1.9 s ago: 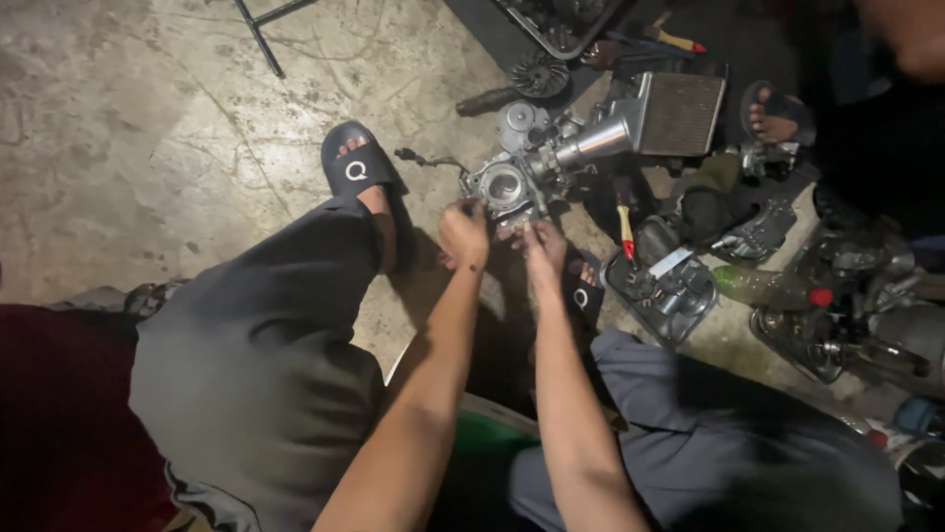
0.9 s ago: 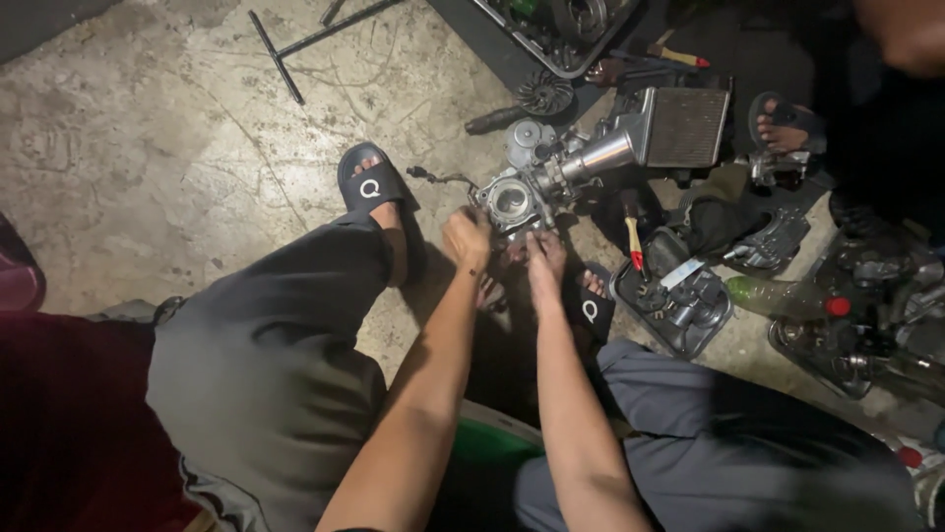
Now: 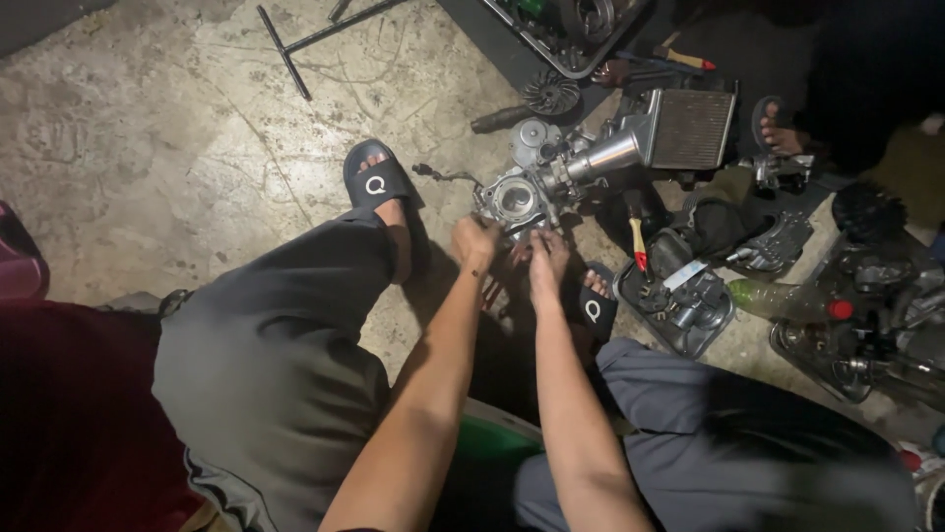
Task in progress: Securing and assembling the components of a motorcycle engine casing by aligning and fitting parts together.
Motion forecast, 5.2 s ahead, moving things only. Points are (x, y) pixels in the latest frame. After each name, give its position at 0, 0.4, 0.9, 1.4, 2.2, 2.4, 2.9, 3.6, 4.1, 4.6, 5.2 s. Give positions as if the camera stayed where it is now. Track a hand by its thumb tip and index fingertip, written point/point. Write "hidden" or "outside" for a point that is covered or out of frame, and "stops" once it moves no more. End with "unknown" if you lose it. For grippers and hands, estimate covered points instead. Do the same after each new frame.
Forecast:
red utility knife: (520, 251) (518, 252) (506, 250) (483, 238) stops
left hand: (494, 225)/(490, 224) (487, 212)/(481, 215) (462, 211)/(465, 214) (483, 230)/(477, 226) (481, 230)/(480, 226) (480, 229)/(479, 226) (480, 231)/(481, 228) (475, 232)/(480, 228) (477, 230)/(479, 228) stops
right hand: (534, 229)/(534, 229) (534, 229)/(535, 229) (522, 222)/(525, 220) (502, 219)/(504, 220) stops

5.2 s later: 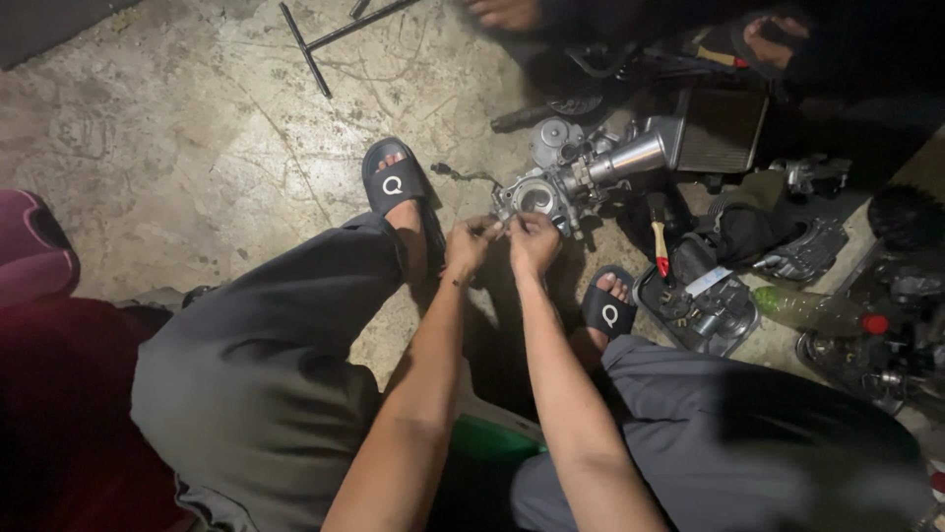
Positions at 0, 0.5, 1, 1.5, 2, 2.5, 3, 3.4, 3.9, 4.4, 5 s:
red utility knife: (498, 231) (499, 233) (501, 235) (500, 234) (500, 231) (499, 232) (503, 234) (513, 252) (514, 281) (507, 279) (507, 279)
left hand: (498, 225)/(497, 223) (499, 227)/(498, 226) (500, 230)/(500, 228) (499, 227)/(499, 226) (500, 226)/(499, 227) (498, 227)/(498, 226) (500, 223)/(491, 225) (510, 238)/(503, 237) (509, 241)/(509, 243) stops

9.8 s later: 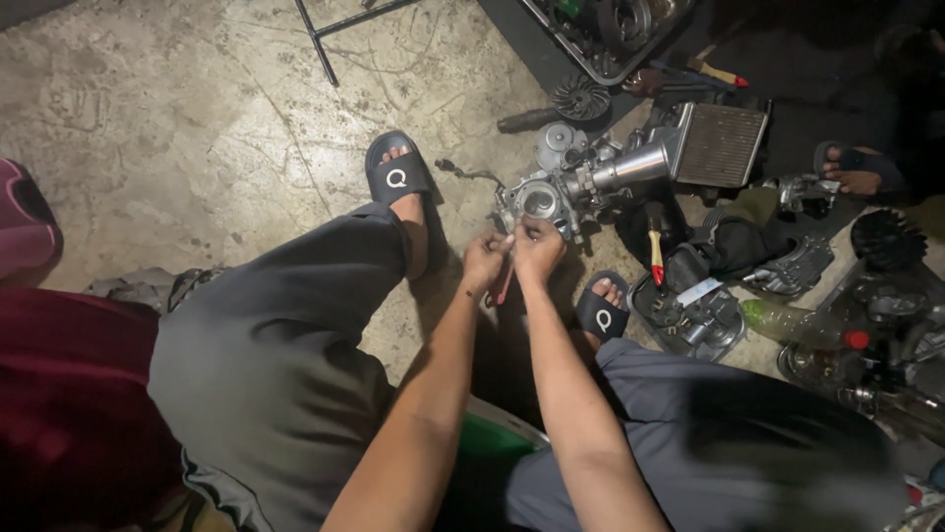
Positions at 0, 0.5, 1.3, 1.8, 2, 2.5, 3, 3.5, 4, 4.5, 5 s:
red utility knife: (506, 278) (506, 279) (523, 256) (538, 269) (535, 273) (526, 275) (519, 279) (526, 280) (546, 284) (544, 271) (532, 281)
left hand: (510, 238)/(509, 242) (511, 239)/(509, 241) (503, 204)/(494, 207) (479, 210)/(478, 213) (508, 210)/(492, 208) (523, 210)/(512, 216) (513, 224)/(506, 225) (504, 212)/(502, 220) (516, 230)/(509, 225) (536, 236)/(517, 244) (507, 243)/(497, 241)
right hand: (519, 217)/(523, 215) (523, 221)/(527, 219) (546, 228)/(551, 225) (558, 243)/(562, 242) (555, 247)/(557, 247) (542, 249)/(544, 246) (534, 251)/(537, 248) (543, 258)/(544, 252) (557, 260)/(557, 258) (549, 253)/(552, 254) (543, 253)/(546, 255)

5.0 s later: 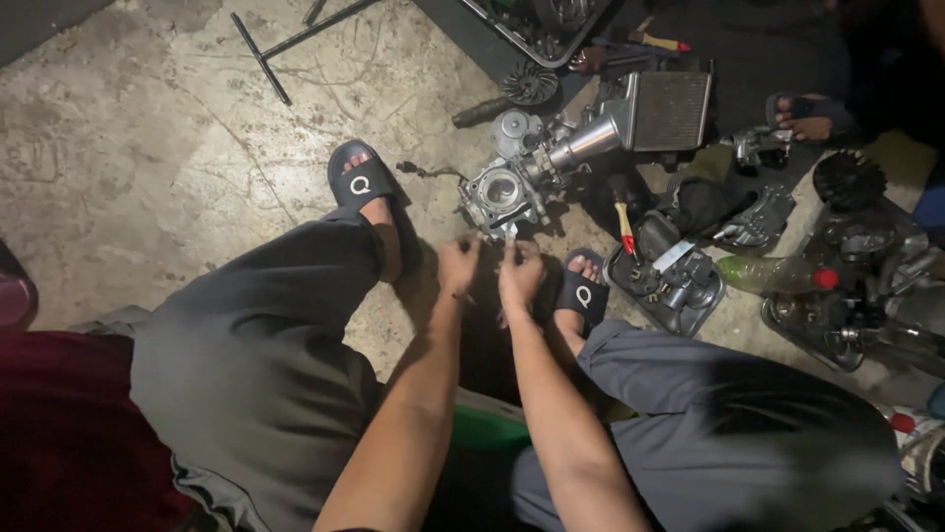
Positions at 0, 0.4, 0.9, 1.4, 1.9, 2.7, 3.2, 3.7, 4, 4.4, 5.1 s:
red utility knife: (506, 272) (496, 292) (485, 255) (485, 250) (484, 246) (487, 246) (484, 243) (524, 270) (504, 280) (506, 258) (488, 252)
left hand: (476, 238)/(467, 238) (473, 245)/(474, 259) (481, 267)/(482, 253) (484, 248)/(477, 252) (480, 244)/(475, 245) (483, 248)/(475, 251) (479, 243)/(471, 244) (498, 236)/(493, 228) (479, 243)/(468, 243) (494, 232)/(482, 242) (480, 238)/(474, 240)
right hand: (513, 243)/(516, 245) (507, 247)/(510, 247) (508, 244)/(502, 246) (502, 238)/(495, 244) (494, 235)/(488, 241) (497, 240)/(494, 242) (490, 234)/(486, 238) (545, 261)/(537, 264) (538, 264)/(533, 265) (517, 254)/(513, 254) (497, 242)/(496, 243)

